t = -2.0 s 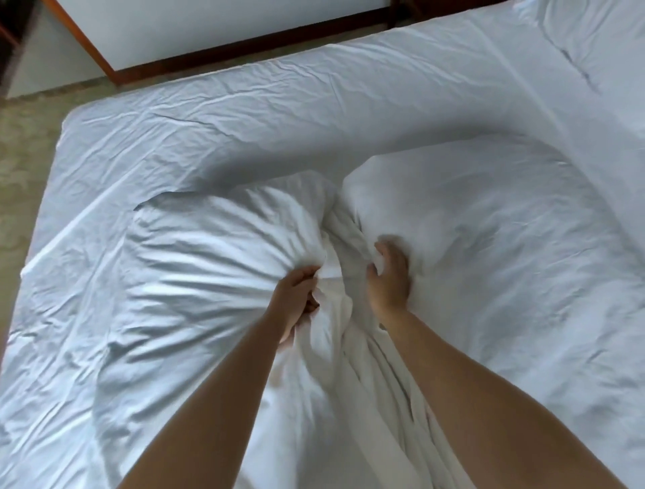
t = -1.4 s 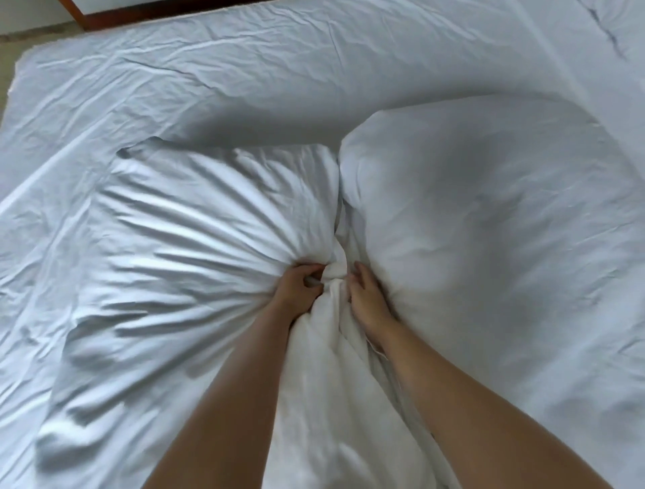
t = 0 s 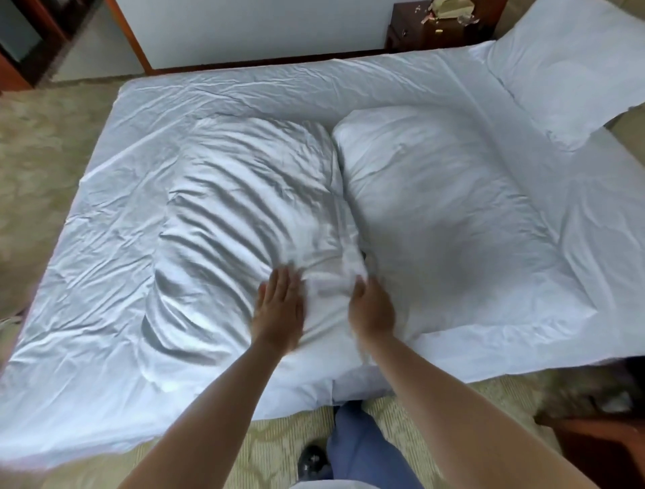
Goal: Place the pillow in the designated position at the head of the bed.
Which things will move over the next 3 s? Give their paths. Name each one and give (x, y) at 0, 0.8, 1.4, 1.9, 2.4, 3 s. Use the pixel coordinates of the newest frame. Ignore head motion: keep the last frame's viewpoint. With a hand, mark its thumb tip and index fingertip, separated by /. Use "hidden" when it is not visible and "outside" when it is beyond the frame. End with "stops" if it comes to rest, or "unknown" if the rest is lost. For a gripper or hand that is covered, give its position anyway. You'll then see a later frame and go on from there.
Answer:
folded white duvet: (353, 237) (359, 233) (350, 222) (343, 234) stops
left hand: (301, 296)/(293, 266) (314, 299)/(314, 274) (313, 301)/(313, 286) (253, 356)/(247, 327) (251, 300)/(256, 271) (351, 251)/(352, 220)
right hand: (359, 279)/(358, 287) (336, 303)/(341, 274) (333, 302)/(337, 284) (282, 348)/(288, 314) (308, 294)/(318, 259) (435, 247)/(447, 219)

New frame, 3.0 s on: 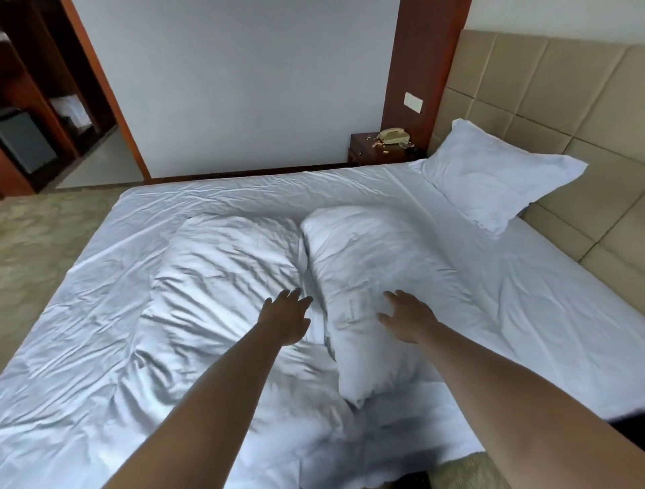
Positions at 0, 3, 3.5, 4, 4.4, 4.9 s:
folded white duvet: (307, 308) (191, 259) (173, 282) (157, 276) (159, 289) (125, 301)
left hand: (309, 317)/(310, 292) (106, 321)/(117, 322) (66, 347)/(83, 354) (96, 365)/(99, 344) (84, 358)/(91, 353) unknown
right hand: (377, 310)/(386, 289) (102, 267)/(112, 263) (103, 304)/(109, 304) (135, 322)/(125, 311) (78, 432)/(111, 356) (60, 420)/(68, 388)

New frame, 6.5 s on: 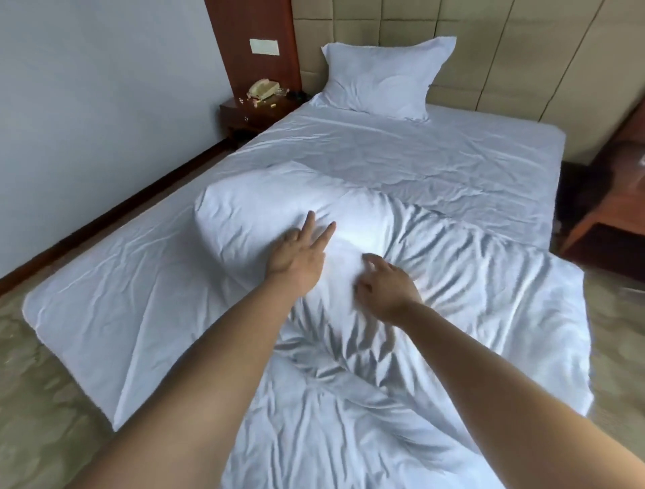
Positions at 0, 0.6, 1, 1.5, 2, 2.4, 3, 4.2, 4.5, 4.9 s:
folded white duvet: (388, 272) (364, 258) (370, 280) (379, 287) (368, 278) (352, 284) (358, 303) (299, 268) (283, 249) (290, 252)
left hand: (319, 250)/(330, 218) (297, 220)/(301, 198) (297, 259)/(296, 237) (301, 267)/(298, 245) (371, 277)/(374, 251) (366, 304)/(366, 291) (354, 330)/(352, 311) (210, 269)/(233, 266) (217, 242)/(221, 240) (221, 243)/(231, 245)
right hand: (356, 281)/(359, 280) (322, 221)/(337, 203) (318, 263)/(332, 242) (336, 282)/(348, 254) (384, 292)/(401, 259) (379, 309)/(396, 283) (390, 353)/(408, 319) (244, 262)/(261, 249) (228, 234)/(258, 236) (221, 278)/(240, 263)

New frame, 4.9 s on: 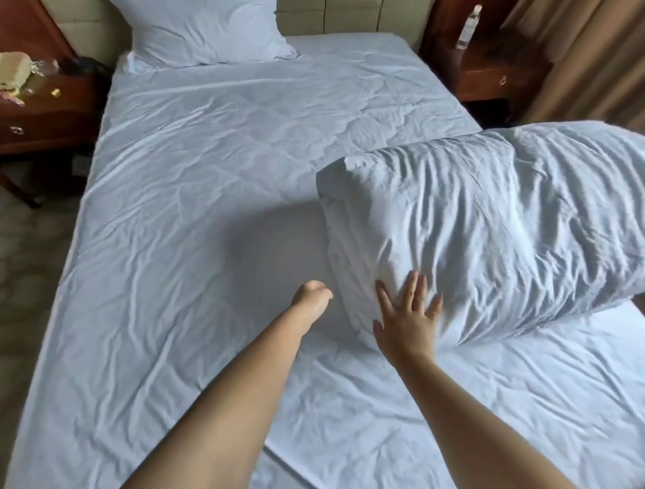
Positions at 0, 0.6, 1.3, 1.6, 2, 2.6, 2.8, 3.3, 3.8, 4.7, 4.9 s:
folded white duvet: (489, 232) (453, 234) (470, 262) (394, 320) (166, 480) outside outside (101, 473) (120, 417) (138, 395) (123, 453)
left hand: (328, 295)/(327, 289) (365, 284)/(358, 296) (374, 334)/(386, 335) (283, 396)/(297, 403) outside outside outside (1, 392)/(3, 397) (17, 386)/(27, 381) (27, 332)/(53, 332) outside/(38, 361)
right hand: (382, 327)/(385, 294) (365, 336)/(372, 296) (404, 388)/(398, 365) (301, 475)/(300, 440) outside outside outside outside outside/(29, 321) (9, 357)/(46, 333) outside/(25, 391)

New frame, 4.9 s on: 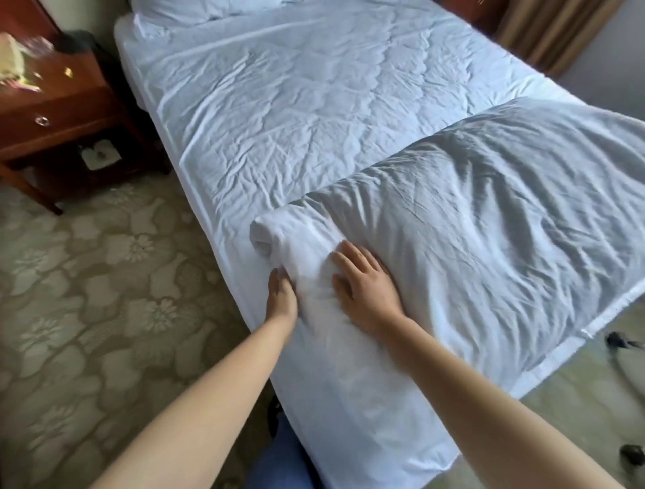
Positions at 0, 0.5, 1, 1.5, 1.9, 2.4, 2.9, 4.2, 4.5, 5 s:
folded white duvet: (459, 257) (507, 276) (491, 265) (487, 233) (478, 243) (448, 262) (451, 283) (464, 220) (464, 224) (449, 226)
left hand: (282, 264)/(284, 266) (403, 399)/(330, 365) (396, 308)/(387, 276) (419, 183)/(400, 170) (444, 205)/(424, 184) (436, 230)/(421, 210) (443, 255)/(423, 242) (469, 182)/(451, 170) (476, 176)/(454, 167) (466, 160)/(449, 147)
right hand: (336, 278)/(335, 260) (408, 356)/(397, 315) (459, 297)/(458, 301) (449, 182)/(432, 171) (463, 200)/(446, 179) (450, 221)/(446, 196) (460, 244)/(454, 223) (487, 163)/(474, 149) (489, 160)/(475, 147) (477, 147)/(469, 137)

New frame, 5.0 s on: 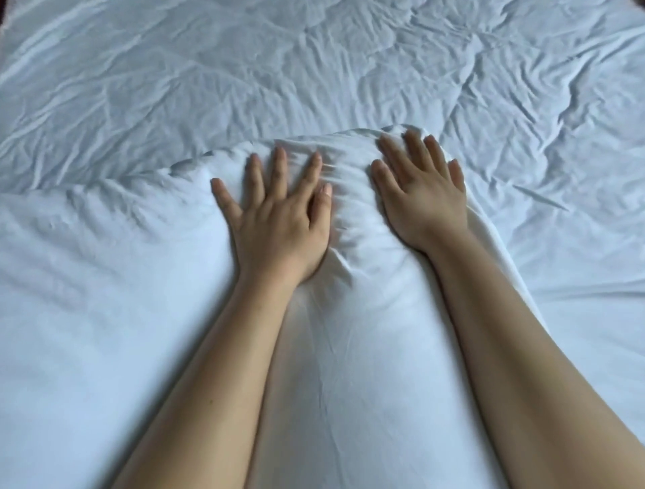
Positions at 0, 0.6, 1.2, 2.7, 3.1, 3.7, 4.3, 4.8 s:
folded white duvet: (232, 338) (109, 440) outside hidden outside outside outside outside
left hand: (325, 190)/(313, 151) (251, 285)/(248, 231) unknown
right hand: (379, 162)/(382, 134) (355, 241)/(374, 185) unknown

